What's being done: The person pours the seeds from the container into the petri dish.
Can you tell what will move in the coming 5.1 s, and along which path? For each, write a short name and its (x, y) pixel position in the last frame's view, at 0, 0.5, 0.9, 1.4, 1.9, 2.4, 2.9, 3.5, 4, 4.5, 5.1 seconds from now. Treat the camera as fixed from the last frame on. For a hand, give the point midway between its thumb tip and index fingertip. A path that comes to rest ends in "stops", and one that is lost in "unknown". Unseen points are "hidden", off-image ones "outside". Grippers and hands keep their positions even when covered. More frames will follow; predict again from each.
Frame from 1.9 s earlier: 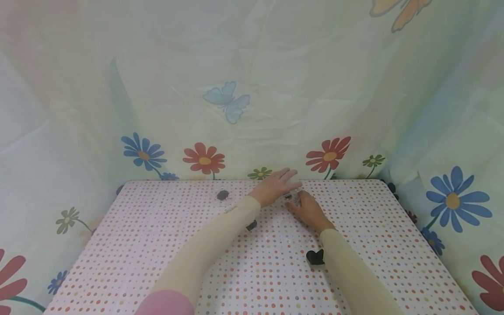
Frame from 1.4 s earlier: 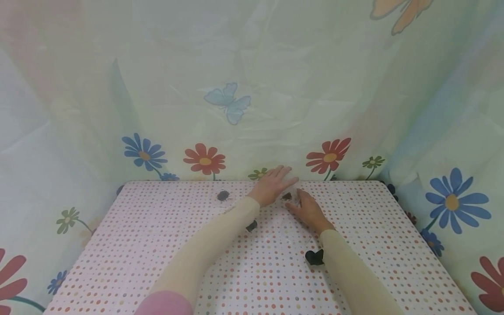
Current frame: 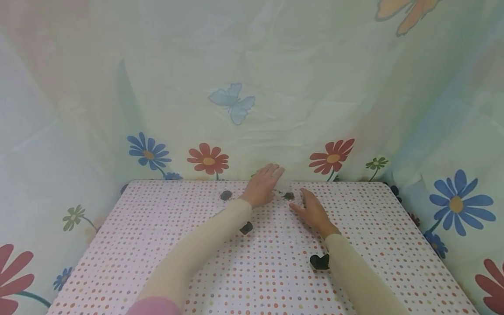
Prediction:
clear plastic seed container: (276, 183) (275, 183) (274, 183) (272, 182) (269, 183) (266, 182) (260, 180) (253, 179) (248, 177) (243, 176) (238, 176)
left hand: (289, 180) (288, 181) (285, 180) (280, 181) (278, 182) (274, 181) (268, 179) (262, 177) (256, 176) (251, 175) (247, 175)

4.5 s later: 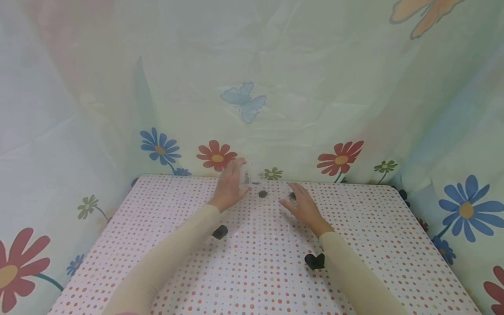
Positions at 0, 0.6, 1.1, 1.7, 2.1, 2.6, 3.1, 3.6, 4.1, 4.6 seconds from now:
clear plastic seed container: (250, 174) (245, 174) (240, 174) (233, 174) (228, 174) (223, 174) (220, 175) (216, 175) (213, 176) (211, 177)
left hand: (258, 173) (254, 173) (250, 173) (243, 173) (238, 174) (232, 175) (228, 175) (224, 177) (221, 178) (218, 179)

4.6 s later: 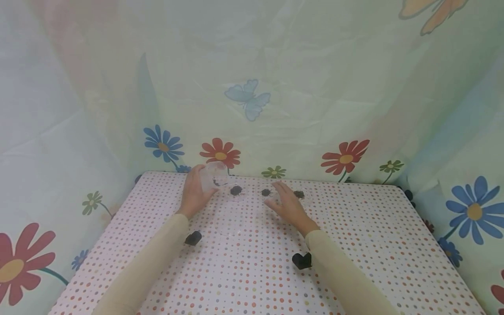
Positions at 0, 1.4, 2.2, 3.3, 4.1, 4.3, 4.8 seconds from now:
clear plastic seed container: (214, 175) (207, 181) (205, 182) (203, 184) stops
left hand: (221, 177) (215, 179) (213, 180) (210, 181) (209, 181) (208, 181) (206, 184)
right hand: (280, 192) (275, 193) (273, 193) (267, 195) (265, 196) unknown

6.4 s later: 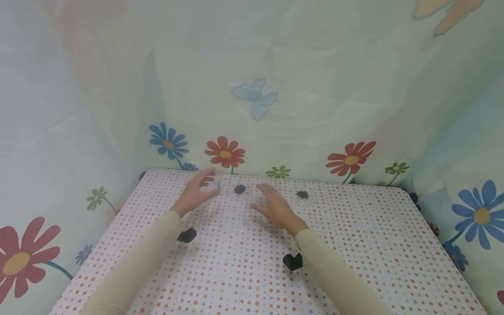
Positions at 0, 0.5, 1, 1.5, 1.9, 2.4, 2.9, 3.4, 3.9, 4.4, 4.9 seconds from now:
clear petri dish lid: (236, 222) (236, 222) (236, 222) (236, 222) (236, 222) (236, 222) (236, 217) (236, 212) (235, 204) (236, 199) (236, 196)
left hand: (228, 180) (237, 190) (242, 202) (245, 212) (247, 216) (249, 220) unknown

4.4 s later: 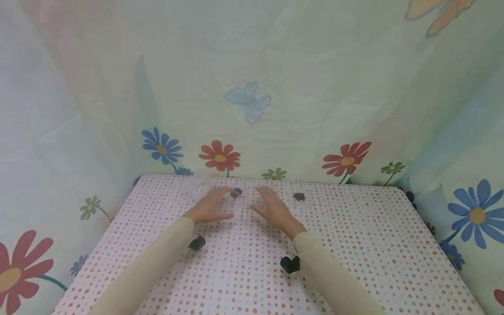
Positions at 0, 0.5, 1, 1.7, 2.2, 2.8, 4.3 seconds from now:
clear petri dish lid: (232, 203) (232, 200) (232, 198) (233, 197) (234, 195) stops
left hand: (245, 203) (246, 201) (247, 198) (249, 197) (250, 195) stops

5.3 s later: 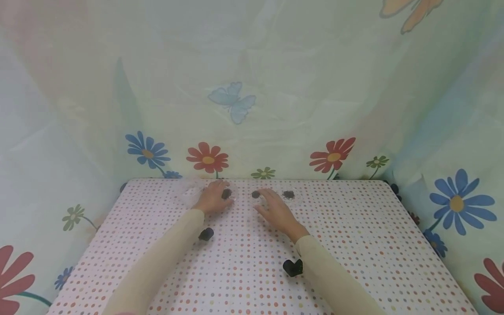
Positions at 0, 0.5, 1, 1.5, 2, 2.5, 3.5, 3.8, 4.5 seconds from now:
right hand: (268, 198) (269, 199) (270, 200) (270, 201) (270, 206) (267, 215) (265, 225) (264, 224) (263, 220)

